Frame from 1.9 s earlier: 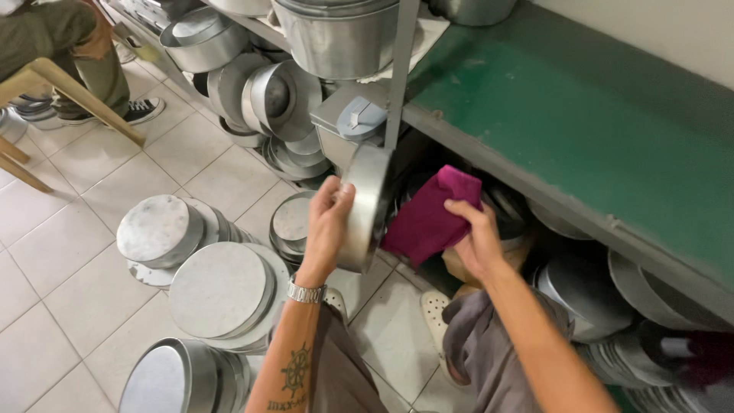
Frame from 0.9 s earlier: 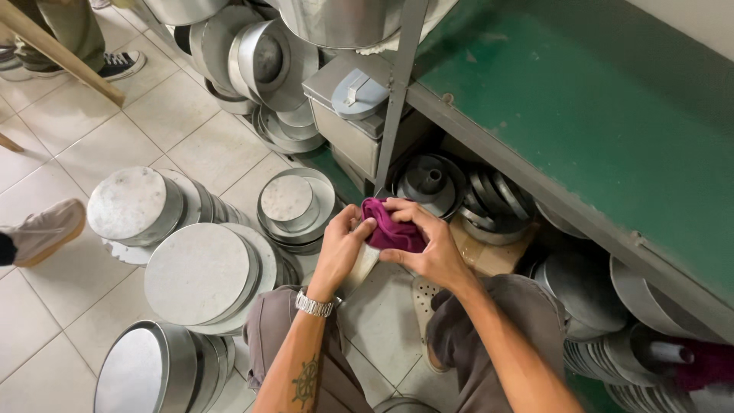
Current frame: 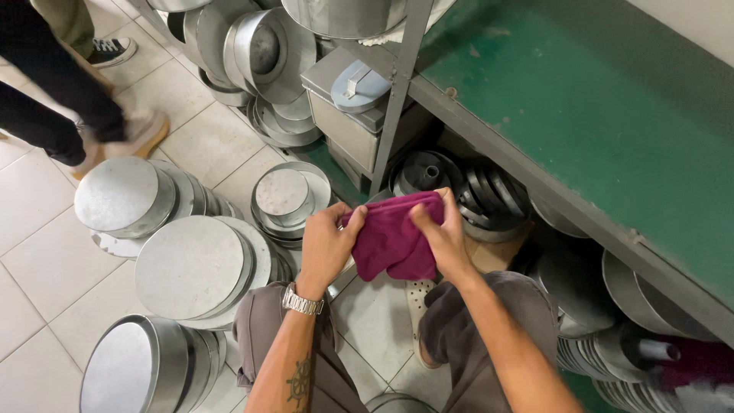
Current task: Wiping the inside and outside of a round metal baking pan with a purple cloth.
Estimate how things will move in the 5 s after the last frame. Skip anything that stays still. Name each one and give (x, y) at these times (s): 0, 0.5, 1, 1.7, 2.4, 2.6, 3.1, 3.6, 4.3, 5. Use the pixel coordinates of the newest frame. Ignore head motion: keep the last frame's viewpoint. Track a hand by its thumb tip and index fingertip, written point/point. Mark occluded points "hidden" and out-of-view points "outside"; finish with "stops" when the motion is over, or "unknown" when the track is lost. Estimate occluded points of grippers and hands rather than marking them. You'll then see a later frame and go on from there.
round metal baking pan: (373, 243) (353, 237) (353, 248) (358, 245) (356, 242) (355, 250) (357, 214) (362, 248) (362, 240) (378, 224)
purple cloth: (395, 237) (398, 243) (383, 223) (380, 224) (383, 223) (373, 216) (366, 241) (389, 224) (398, 268) (365, 277)
left hand: (363, 218)/(358, 235) (351, 210)/(347, 229) (341, 235)/(352, 234) (353, 215)/(353, 233) (342, 246)/(350, 242) (353, 238)/(359, 241) (308, 210)/(320, 217) (349, 222)/(354, 241) (338, 212)/(310, 204) (350, 224)/(339, 175)
right hand: (408, 213)/(419, 215) (382, 261)/(386, 224) (399, 235)/(380, 214) (391, 221)/(372, 205) (397, 231)/(380, 194) (386, 234)/(369, 206) (352, 272)/(340, 241) (390, 220)/(374, 199) (365, 253)/(387, 253) (367, 302)/(364, 300)

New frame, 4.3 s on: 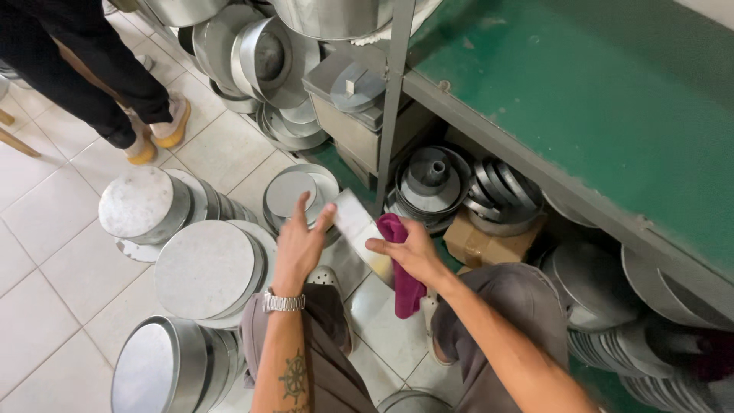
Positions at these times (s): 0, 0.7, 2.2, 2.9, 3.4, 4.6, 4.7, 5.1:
round metal baking pan: (365, 237) (378, 220) (395, 230) (393, 228) (394, 223) (390, 230) (390, 232) (403, 245)
purple cloth: (401, 264) (369, 274) (399, 247) (405, 243) (403, 235) (375, 245) (378, 249) (387, 226)
left hand: (337, 210)/(312, 204) (348, 221)/(336, 174) (397, 252)/(370, 213) (396, 252)/(374, 202) (387, 237)/(366, 196) (358, 214)/(346, 189) (354, 214)/(344, 190) (368, 220)/(363, 191)
right hand: (368, 250)/(391, 249) (371, 298)/(368, 297) (400, 230)/(408, 223) (413, 226)/(416, 218) (397, 220)/(399, 217) (363, 276)/(362, 245) (364, 267)/(362, 230) (379, 243)/(388, 254)

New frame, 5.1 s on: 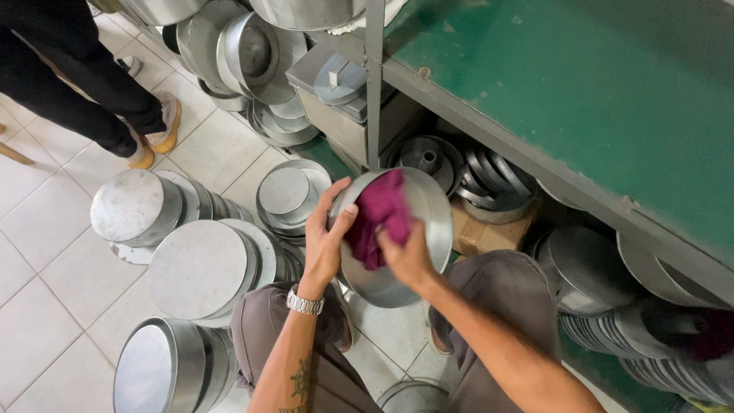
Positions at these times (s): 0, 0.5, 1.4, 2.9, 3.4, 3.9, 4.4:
round metal baking pan: (392, 236) (370, 222) (373, 234) (376, 218) (375, 223) (378, 220) (381, 218)
purple cloth: (377, 218) (427, 192) (378, 200) (403, 226) (391, 234) (389, 235) (394, 238)
left hand: (355, 213)/(351, 184) (318, 203)/(315, 180) (348, 213)/(331, 184) (376, 235)/(358, 192) (379, 229)/(350, 185) (382, 231)/(355, 185) (387, 242)/(363, 186)
right hand: (371, 236)/(379, 246) (428, 201)/(448, 190) (395, 239)/(375, 196) (398, 222)/(405, 206) (381, 238)/(389, 220) (376, 242)/(384, 227) (388, 232)/(401, 219)

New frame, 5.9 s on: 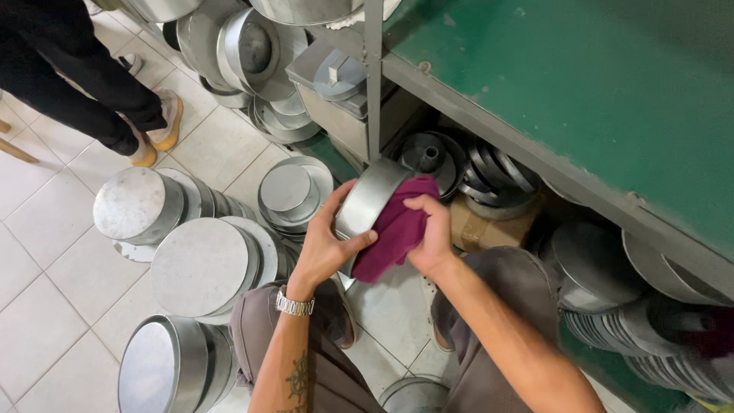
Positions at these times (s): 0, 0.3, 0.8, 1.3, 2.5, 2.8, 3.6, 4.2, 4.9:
right hand: (403, 206)/(409, 204) (391, 218)/(400, 218) (406, 203)/(418, 200) (390, 218)/(405, 216) (383, 228)/(392, 222) (393, 219)/(405, 216) (389, 220)/(403, 219) (400, 211)/(414, 208) (393, 218)/(405, 212)

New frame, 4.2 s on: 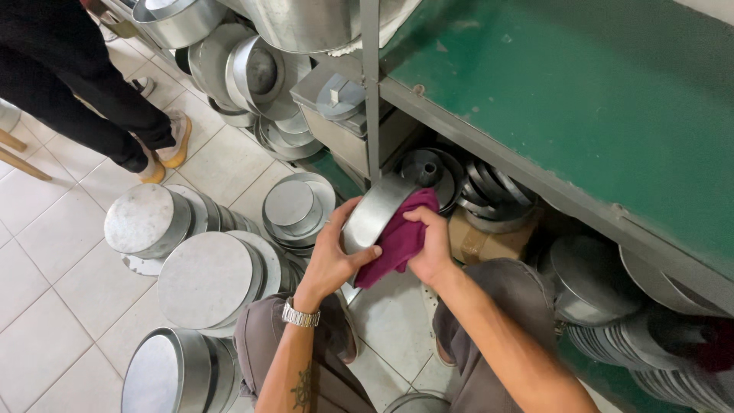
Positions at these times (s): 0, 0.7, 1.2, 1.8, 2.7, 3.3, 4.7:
right hand: (399, 223)/(412, 220) (392, 231)/(403, 224) (403, 220)/(416, 218) (379, 245)/(386, 239) (402, 222)/(414, 220) (389, 241)/(392, 236) (402, 226)/(411, 220)

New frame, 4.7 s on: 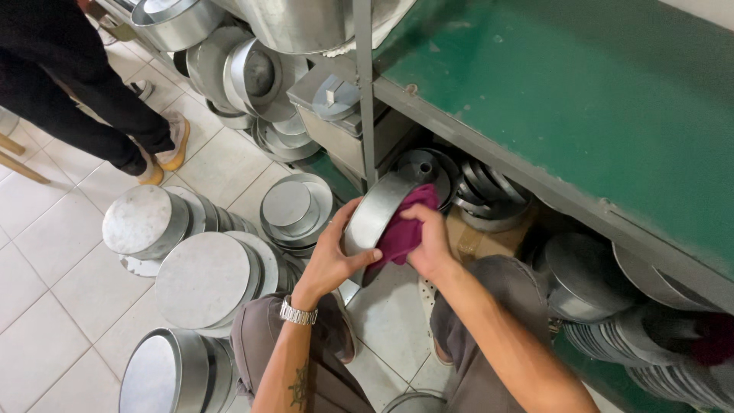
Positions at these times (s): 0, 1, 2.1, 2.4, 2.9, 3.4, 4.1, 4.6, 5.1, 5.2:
round metal baking pan: (384, 219) (366, 243) (370, 223) (372, 225) (379, 224) (374, 215) (373, 211) (366, 218) (367, 222) (373, 227)
purple cloth: (404, 227) (377, 263) (388, 241) (380, 243) (399, 239) (385, 242) (374, 243) (372, 255) (381, 242) (393, 233)
left hand: (386, 259)/(363, 202) (370, 235)/(347, 191) (373, 262)/(354, 201) (365, 253)/(347, 199) (367, 269)/(359, 209) (373, 245)/(350, 198) (372, 243)/(344, 203) (367, 237)/(339, 197) (374, 259)/(352, 204) (374, 267)/(355, 208)
right hand: (397, 223)/(406, 217) (359, 270)/(366, 254) (395, 216)/(405, 213) (374, 232)/(382, 224) (404, 214)/(411, 211) (388, 220)/(393, 219) (379, 212)/(365, 217) (371, 223)/(365, 228) (391, 196)/(389, 208) (415, 188)/(412, 202)

